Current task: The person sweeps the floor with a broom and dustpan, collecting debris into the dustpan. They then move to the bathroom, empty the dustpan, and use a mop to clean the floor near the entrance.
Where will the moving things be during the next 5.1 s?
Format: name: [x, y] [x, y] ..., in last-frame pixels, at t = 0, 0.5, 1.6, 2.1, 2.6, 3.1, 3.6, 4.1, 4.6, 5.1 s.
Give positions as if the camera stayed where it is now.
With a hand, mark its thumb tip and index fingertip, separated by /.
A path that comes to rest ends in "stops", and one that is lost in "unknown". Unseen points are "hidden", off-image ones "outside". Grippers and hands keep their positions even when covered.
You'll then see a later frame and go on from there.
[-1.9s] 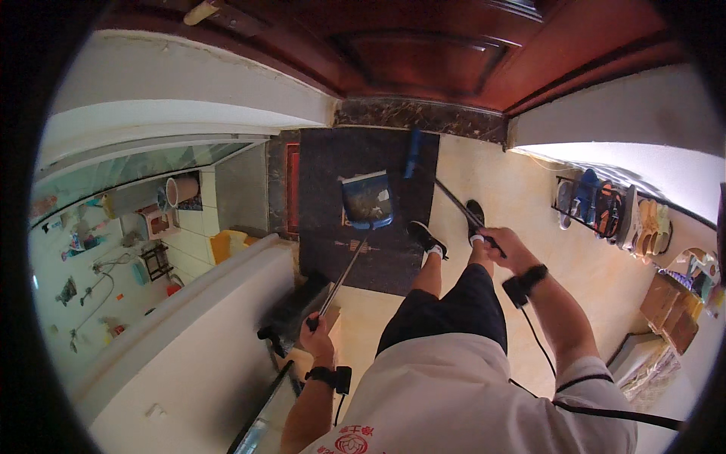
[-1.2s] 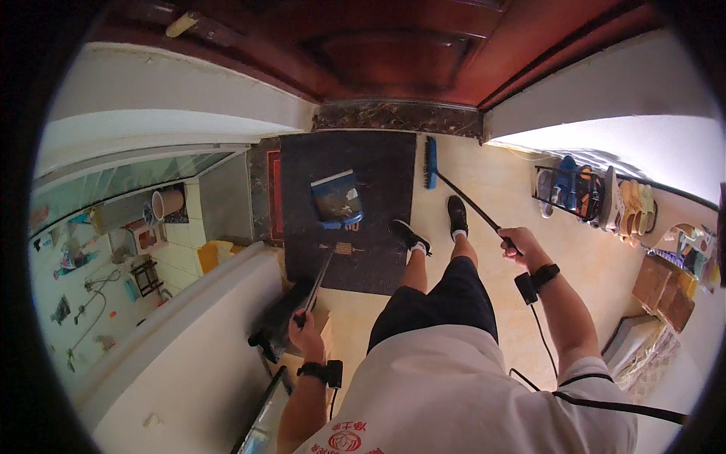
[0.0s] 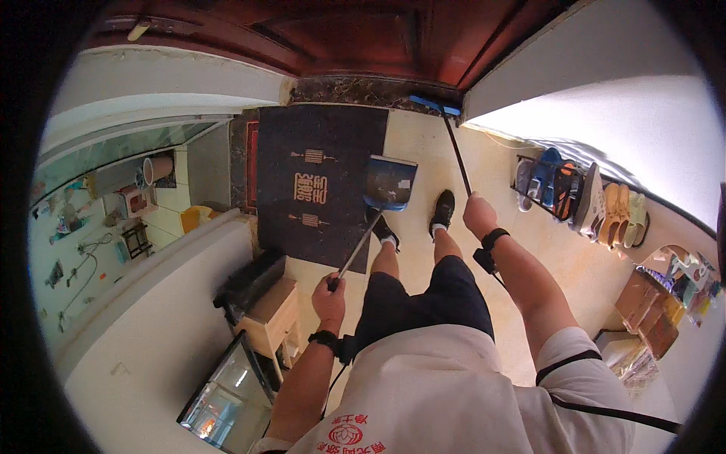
blue broom with long dark handle: [457, 153] [443, 179] [441, 160] [431, 207] [410, 224] [413, 206] [416, 200] [390, 224] [275, 216] [178, 200]
blue long-handled dustpan: [388, 192] [386, 206] [381, 194] [379, 196] [372, 204] [369, 211] [364, 215] [357, 218] [262, 211] [173, 208]
left hand: [342, 280]/[336, 276] [354, 265]/[347, 258] [387, 235]/[380, 229] [382, 232]/[377, 227] [373, 252]/[369, 243] [372, 261]/[367, 256] [373, 265]/[369, 258] [364, 270]/[359, 265] [294, 270]/[292, 265] [201, 245]/[202, 243]
right hand: [470, 207]/[474, 203] [460, 249]/[463, 245] [458, 220]/[464, 214] [470, 252]/[471, 251] [440, 265]/[443, 269] [438, 253]/[442, 253] [447, 249]/[450, 251] [450, 278]/[454, 280] [366, 247]/[368, 252] [206, 203]/[209, 204]

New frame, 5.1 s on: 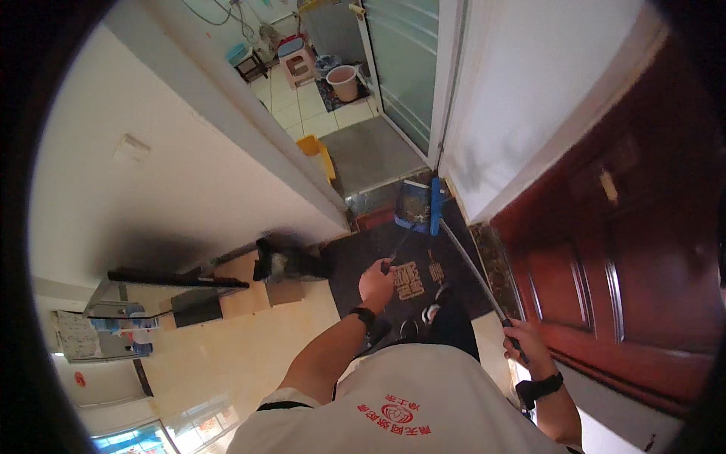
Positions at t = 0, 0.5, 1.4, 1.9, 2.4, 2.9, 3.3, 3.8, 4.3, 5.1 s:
blue broom with long dark handle: [467, 261] [423, 125] [342, 37] [329, 34] stops
blue long-handled dustpan: [414, 212] [365, 113] [310, 27] [313, 27] [314, 38] [315, 40] [312, 43] [310, 42] [310, 42] [313, 32]
left hand: [394, 267]/[388, 261] [354, 146]/[346, 149] [293, 46]/[291, 51] [289, 58]/[290, 59] [289, 75]/[293, 75] [292, 81]/[295, 79] [293, 86]/[296, 83] [292, 83]/[296, 80] [291, 84]/[294, 81] [286, 76]/[288, 76]
right hand: [507, 329]/[506, 331] [472, 162]/[466, 166] [363, 43]/[362, 46] [343, 31]/[342, 34] [335, 25]/[334, 26] [336, 22]/[337, 25] stops

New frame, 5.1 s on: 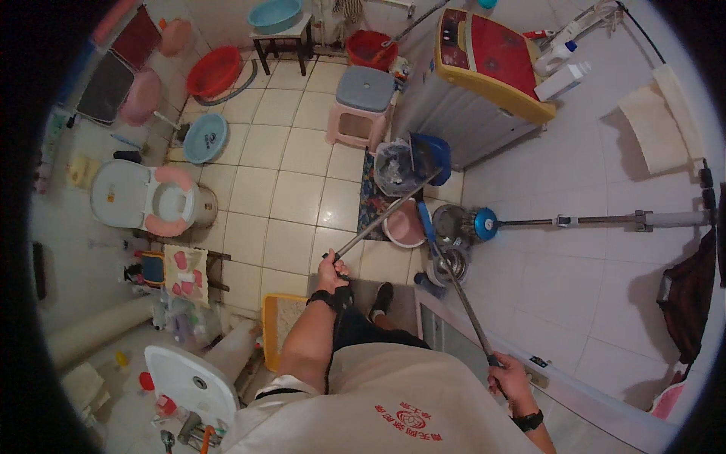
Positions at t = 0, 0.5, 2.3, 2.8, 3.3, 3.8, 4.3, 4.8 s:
blue broom with long dark handle: [459, 291] [487, 311] [509, 237] [524, 191] [532, 156] [529, 143] [494, 146] [490, 176]
blue long-handled dustpan: [430, 161] [448, 189] [417, 226] [441, 185] [450, 181] [454, 182] [447, 187] [443, 187]
left hand: [330, 248]/[334, 260] [377, 224]/[373, 214] [510, 231]/[511, 215] [531, 170]/[541, 167] [542, 151]/[566, 146] [548, 152]/[552, 154] [520, 161]/[523, 159] [497, 157]/[503, 149]
right hand: [490, 370]/[489, 355] [534, 383]/[527, 362] [695, 261]/[663, 244] [665, 212]/[637, 193] [502, 250]/[498, 257] [479, 273]/[474, 279] [452, 273]/[452, 276] [459, 251]/[460, 256]

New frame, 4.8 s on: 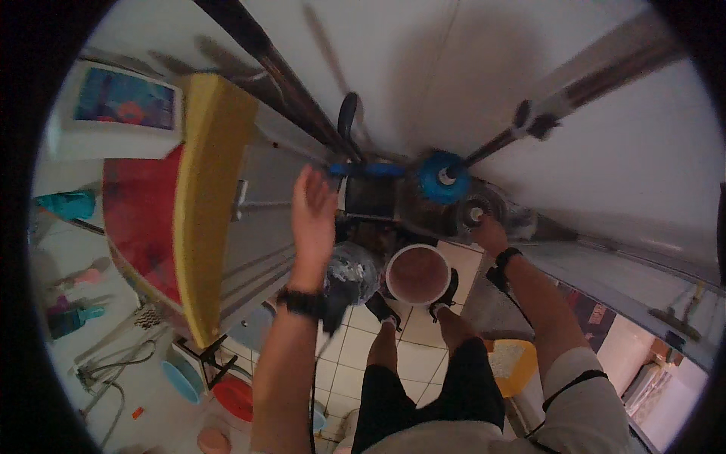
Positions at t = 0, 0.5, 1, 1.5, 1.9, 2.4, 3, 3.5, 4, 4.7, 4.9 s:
orange sponge mop with metal handle: [85, 227] [85, 227] [85, 227] [85, 227] [85, 227] [85, 227] [85, 227] [85, 227] [85, 227] [92, 242] [91, 242]
left hand: [334, 197]/[316, 174] [425, 346]/[426, 344] [432, 339]/[432, 337] [435, 338]/[435, 336] [427, 342]/[425, 339] [399, 354]/[400, 351] [299, 401]/[301, 397] [221, 381]/[222, 376] [183, 374]/[187, 372] [163, 333]/[168, 338] [172, 335]/[174, 340]
right hand: [474, 227]/[479, 223] [448, 204]/[448, 197] [443, 190]/[443, 184] [446, 193]/[446, 188] [445, 220]/[445, 215] [369, 276]/[369, 273] [419, 264]/[421, 251] [369, 308]/[366, 285] [117, 292]/[113, 287] [85, 221]/[89, 207] [84, 223]/[89, 208]

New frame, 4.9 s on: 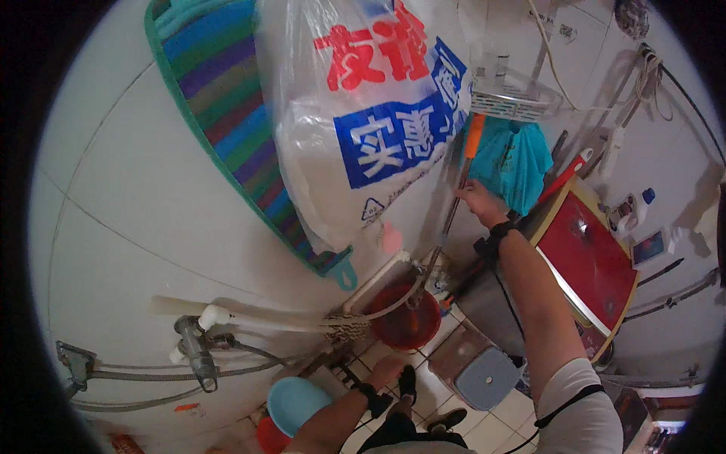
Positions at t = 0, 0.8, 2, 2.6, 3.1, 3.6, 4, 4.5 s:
orange sponge mop with metal handle: [449, 218] [494, 373] [468, 416] [458, 406] [468, 416] [474, 418] [479, 428] [485, 434]
left hand: [403, 367]/[398, 373] [437, 354]/[436, 359] [432, 350]/[429, 342] [433, 337]/[426, 340] [457, 374]/[443, 374] [448, 371]/[441, 370] [471, 386]/[459, 387] [481, 408]/[466, 403]
right hand: [456, 194]/[462, 188] [527, 400]/[537, 389] outside outside outside outside outside outside

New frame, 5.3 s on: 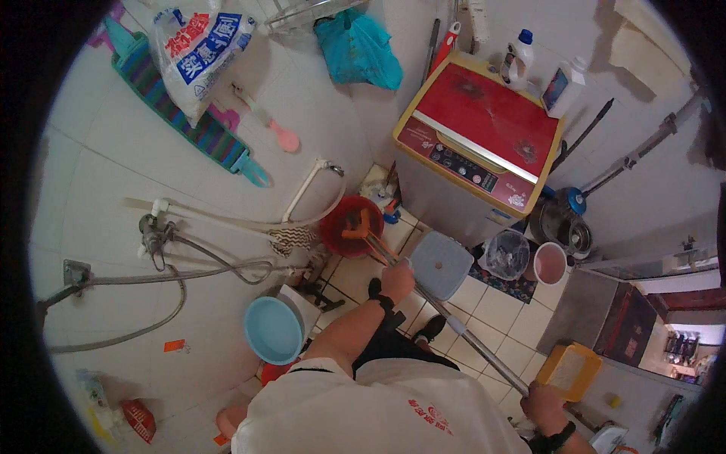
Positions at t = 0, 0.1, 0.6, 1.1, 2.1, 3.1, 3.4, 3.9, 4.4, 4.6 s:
orange sponge mop with metal handle: [442, 310] [450, 314] [447, 332] [446, 375] [576, 390] [682, 346] [683, 350] [670, 356] [671, 340] [674, 346]
left hand: [408, 274]/[404, 270] [408, 272]/[404, 268] [380, 262]/[381, 264] [389, 283]/[391, 289] [596, 351]/[592, 351] [687, 339]/[684, 342] [689, 336]/[686, 337] [684, 336]/[682, 336] [695, 311]/[696, 307] [695, 317]/[695, 313]
right hand: [524, 398]/[533, 397] [523, 395]/[533, 391] [530, 418]/[536, 416] outside outside [671, 337]/[670, 338] [677, 334]/[675, 338] [659, 352]/[660, 352] [669, 322]/[662, 329] [670, 332]/[664, 341]

